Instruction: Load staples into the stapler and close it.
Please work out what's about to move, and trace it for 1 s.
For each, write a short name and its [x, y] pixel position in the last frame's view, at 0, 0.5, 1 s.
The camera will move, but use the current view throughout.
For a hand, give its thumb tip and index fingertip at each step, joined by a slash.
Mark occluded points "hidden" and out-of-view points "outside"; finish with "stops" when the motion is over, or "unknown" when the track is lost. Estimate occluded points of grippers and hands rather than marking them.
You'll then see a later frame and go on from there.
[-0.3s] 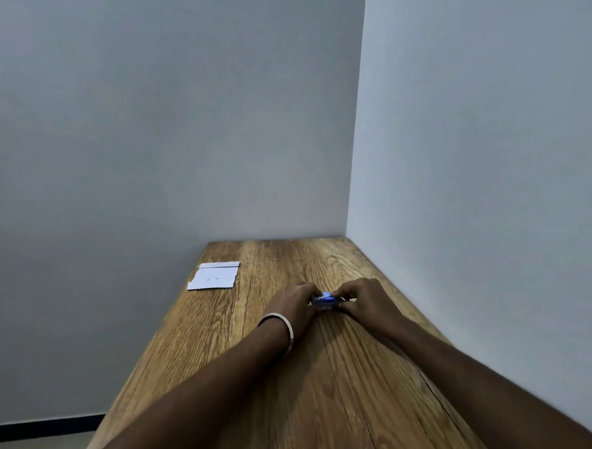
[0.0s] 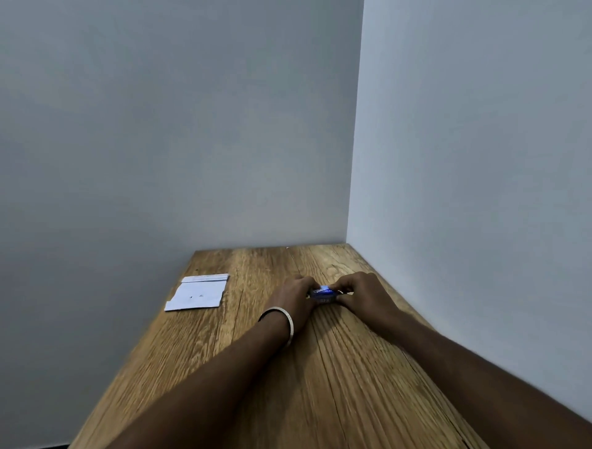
blue and metal stapler: [324, 294] [318, 271] [318, 271]
left hand: [317, 296]/[318, 285] [311, 273]/[311, 264] [311, 277]/[307, 252]
right hand: [334, 299]/[329, 288] [327, 275]/[320, 266] [328, 280]/[329, 253]

